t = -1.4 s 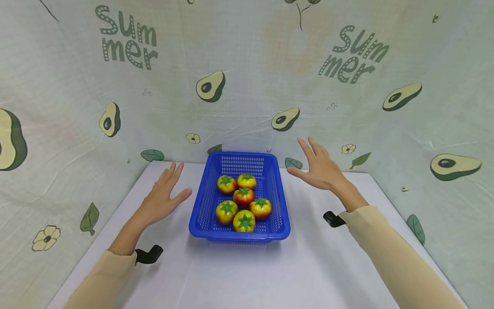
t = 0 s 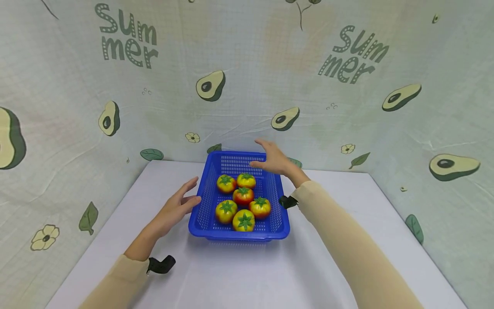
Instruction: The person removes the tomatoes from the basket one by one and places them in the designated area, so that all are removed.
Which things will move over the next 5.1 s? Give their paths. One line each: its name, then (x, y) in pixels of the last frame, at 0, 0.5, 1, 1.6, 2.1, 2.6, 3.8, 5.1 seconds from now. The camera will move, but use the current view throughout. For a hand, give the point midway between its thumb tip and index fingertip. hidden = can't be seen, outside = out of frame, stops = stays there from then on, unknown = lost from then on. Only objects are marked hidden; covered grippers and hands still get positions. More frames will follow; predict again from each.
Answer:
yellow-red tomato: (246, 181) (246, 181) (246, 181) (246, 181) (246, 181) (245, 180) (244, 177) (274, 160)
left hand: (197, 189) (198, 193) (202, 198) (203, 202) stops
right hand: (254, 152) (246, 157) (244, 162) (241, 172) (241, 175) (242, 177) (241, 176) (273, 158)

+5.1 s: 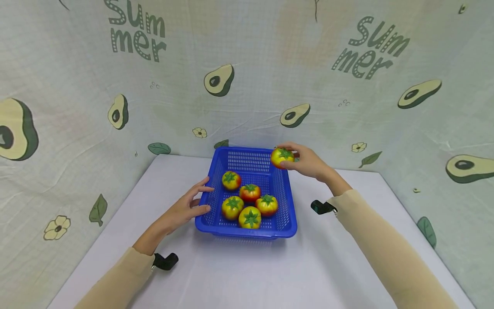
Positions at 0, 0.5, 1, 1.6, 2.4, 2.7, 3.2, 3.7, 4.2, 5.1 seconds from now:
yellow-red tomato: (283, 158) (297, 163) (310, 168) (314, 175) (312, 180) (311, 180) (309, 182) stops
right hand: (281, 156) (295, 162) (308, 168) (314, 175) (312, 179) (310, 180) (309, 181) (308, 184) (308, 186) (313, 178)

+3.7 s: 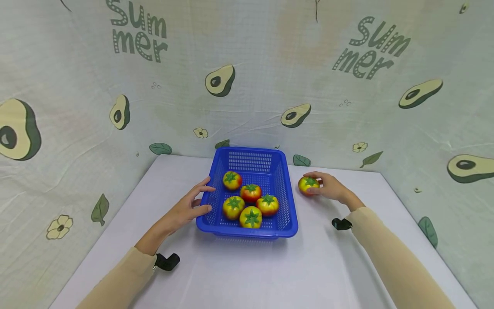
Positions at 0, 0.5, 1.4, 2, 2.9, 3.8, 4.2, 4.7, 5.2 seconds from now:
right hand: (309, 185) (308, 186) (313, 179) (303, 163) (253, 162) (229, 177) (229, 179) (228, 181) (231, 176)

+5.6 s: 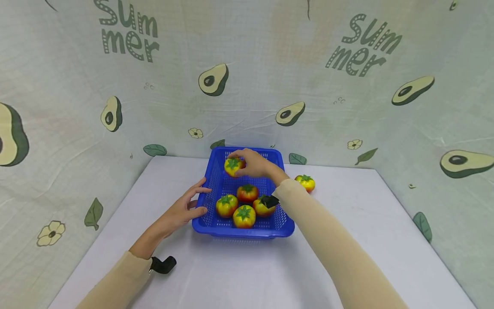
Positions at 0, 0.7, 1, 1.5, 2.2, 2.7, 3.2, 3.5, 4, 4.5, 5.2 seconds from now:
yellow-red tomato: (235, 167) (256, 156) (268, 156) (281, 161) (308, 174) (324, 177) (331, 182) (330, 183) (329, 184) stops
right hand: (231, 167) (254, 156) (267, 155) (283, 161) (311, 174) (325, 178) (332, 183) (331, 184) (329, 185) (328, 186) (330, 182)

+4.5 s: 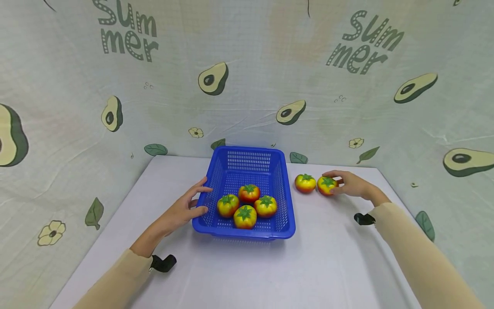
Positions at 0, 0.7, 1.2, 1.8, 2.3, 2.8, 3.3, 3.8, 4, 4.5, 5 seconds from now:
right hand: (329, 186) (331, 182) (325, 172) (290, 173) (264, 181) (253, 186) (245, 194) (243, 198) (243, 199) (244, 196) (251, 190)

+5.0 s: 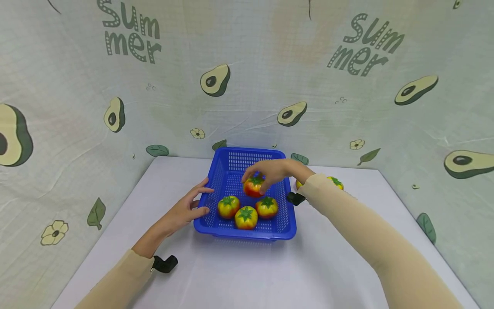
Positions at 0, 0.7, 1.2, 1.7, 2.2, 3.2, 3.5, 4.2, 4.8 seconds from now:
mostly red tomato: (254, 186) (290, 179) (321, 180) (336, 183) (351, 185) (359, 187) stops
right hand: (252, 190) (290, 181) (321, 182) (336, 184) (351, 187) (359, 189) stops

